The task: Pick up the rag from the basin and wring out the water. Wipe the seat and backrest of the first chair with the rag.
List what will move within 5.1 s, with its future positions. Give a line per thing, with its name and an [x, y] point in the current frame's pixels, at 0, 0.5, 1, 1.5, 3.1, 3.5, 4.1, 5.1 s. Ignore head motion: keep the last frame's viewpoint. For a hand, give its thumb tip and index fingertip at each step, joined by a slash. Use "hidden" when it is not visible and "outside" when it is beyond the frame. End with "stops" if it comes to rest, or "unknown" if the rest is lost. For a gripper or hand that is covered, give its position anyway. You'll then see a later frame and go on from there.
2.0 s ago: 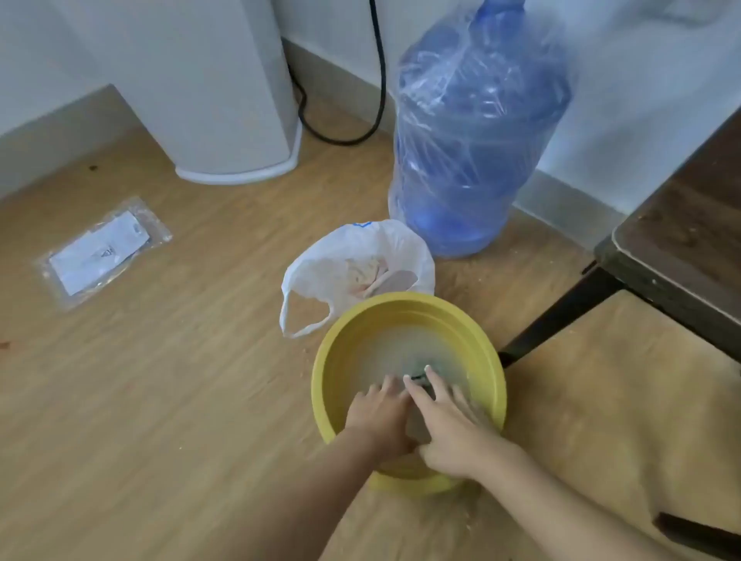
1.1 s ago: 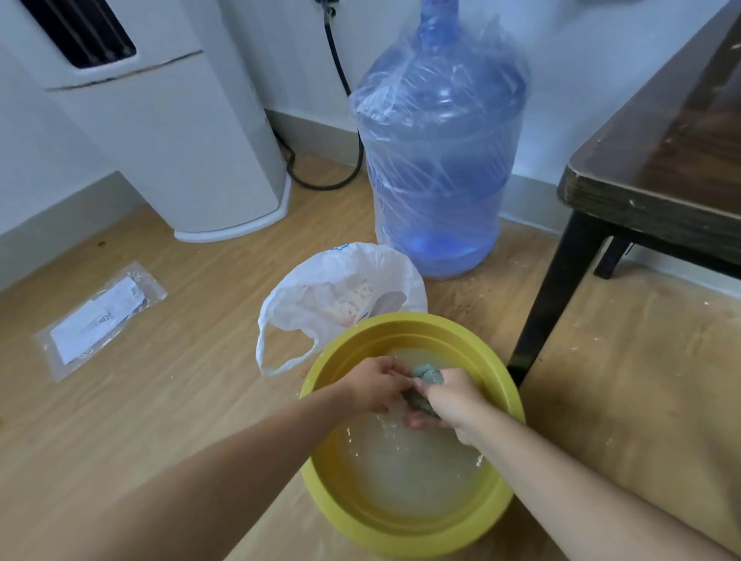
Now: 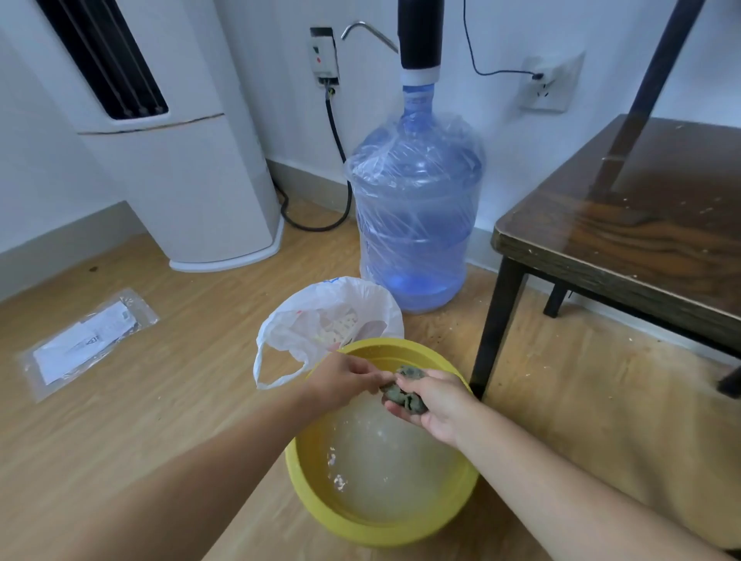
green cloth rag: [405, 391] [435, 193] outside [652, 210] outside outside outside outside
left hand: [389, 375]/[382, 383] [406, 231]/[410, 249] [541, 186]/[530, 209] [546, 179]/[537, 218] [514, 201]/[517, 230] [479, 194]/[486, 207] [524, 197]/[518, 230] [534, 195]/[529, 215]
right hand: [394, 380]/[392, 378] [434, 151]/[431, 142] outside [686, 213]/[636, 180] outside outside outside outside

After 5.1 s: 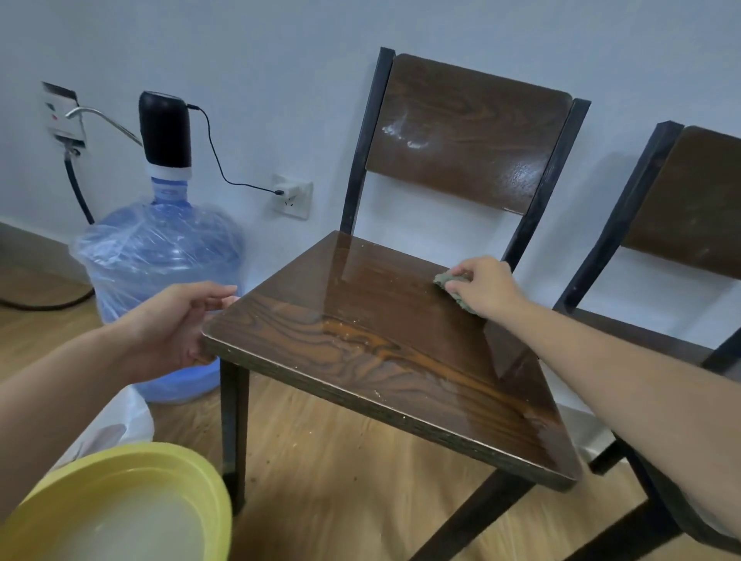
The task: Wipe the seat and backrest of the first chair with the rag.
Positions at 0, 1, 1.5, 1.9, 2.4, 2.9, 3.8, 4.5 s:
green cloth rag: [456, 289] [366, 241] [423, 258] [422, 264] [388, 400] [434, 299] [410, 160] [365, 147]
left hand: [240, 296]/[252, 307] [247, 295]/[267, 319] [237, 293]/[266, 320] [219, 290]/[252, 307] [232, 315]/[223, 333] [222, 308]/[240, 330] [275, 205]/[279, 218] [360, 145]/[365, 151]
right hand: [445, 282]/[444, 275] [371, 237]/[377, 237] [428, 257]/[431, 257] [421, 265]/[418, 262] [382, 405]/[365, 389] [426, 289]/[422, 285] [420, 161]/[413, 151] [391, 154]/[380, 147]

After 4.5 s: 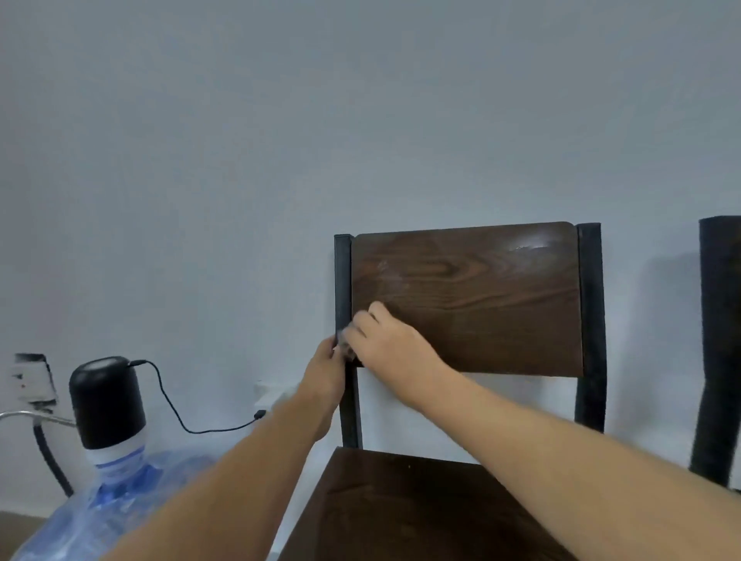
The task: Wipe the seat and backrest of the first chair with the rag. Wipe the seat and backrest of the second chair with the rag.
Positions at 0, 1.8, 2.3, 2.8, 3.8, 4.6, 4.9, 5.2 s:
green cloth rag: [345, 346] hidden hidden hidden hidden outside outside outside

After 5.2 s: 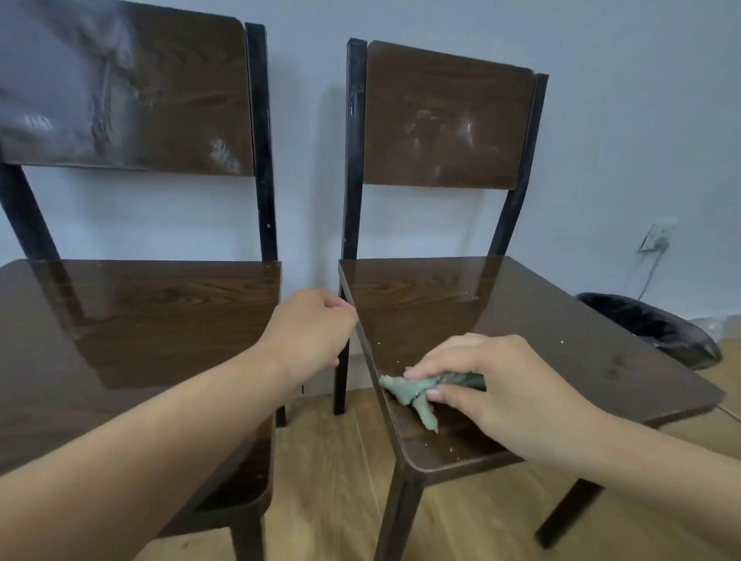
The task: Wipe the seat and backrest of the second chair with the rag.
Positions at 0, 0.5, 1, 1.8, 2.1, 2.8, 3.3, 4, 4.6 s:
green cloth rag: [419, 391] [445, 275] [399, 387] [595, 299] [526, 296] [620, 325] [481, 326] [699, 330] [428, 258]
left hand: [343, 311]/[362, 313] [329, 329]/[344, 328] [325, 314]/[342, 308] [344, 327]/[346, 320] [350, 331]/[348, 325] [341, 314]/[348, 335] [343, 324]/[343, 341] [355, 324]/[351, 332] [341, 297]/[331, 302]
right hand: [429, 389]/[402, 374] [433, 257]/[427, 254] [407, 382]/[381, 370] [603, 292]/[599, 295] [528, 278]/[512, 275] [639, 320]/[619, 323] [483, 304]/[459, 284] [704, 319]/[683, 308] [435, 254]/[430, 254]

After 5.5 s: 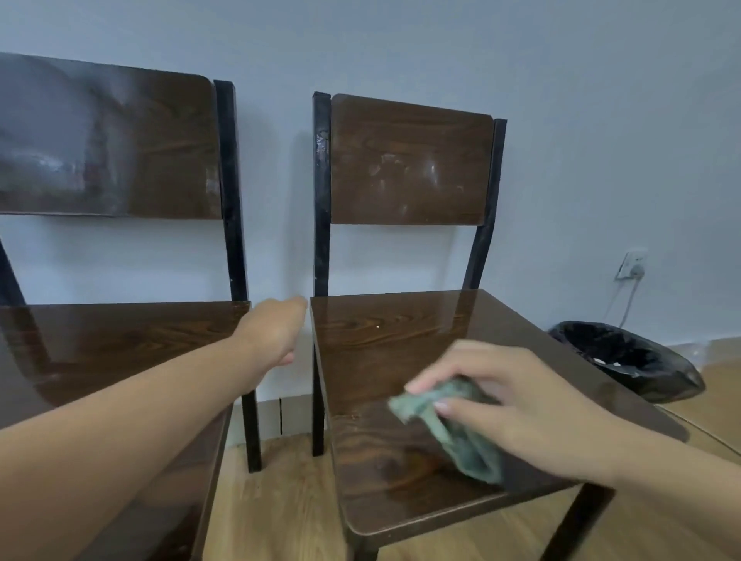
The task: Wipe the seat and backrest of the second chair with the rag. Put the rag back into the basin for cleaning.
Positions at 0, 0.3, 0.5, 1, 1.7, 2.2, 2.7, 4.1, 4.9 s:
green cloth rag: [449, 426] [460, 344] [577, 328] [336, 338] [541, 205] [378, 203] [394, 199] [412, 145] outside
left hand: [297, 303]/[304, 320] [293, 268]/[295, 285] [304, 242]/[304, 259] [319, 221]/[325, 233] [323, 222]/[329, 234] [323, 221]/[330, 233] [326, 221]/[330, 231] [325, 223]/[332, 235] outside
right hand: [435, 405]/[406, 395] [464, 340]/[458, 341] [581, 321]/[580, 320] [335, 313]/[331, 304] [550, 197]/[562, 179] [390, 201]/[381, 191] [408, 198]/[401, 179] [419, 147]/[407, 147] outside

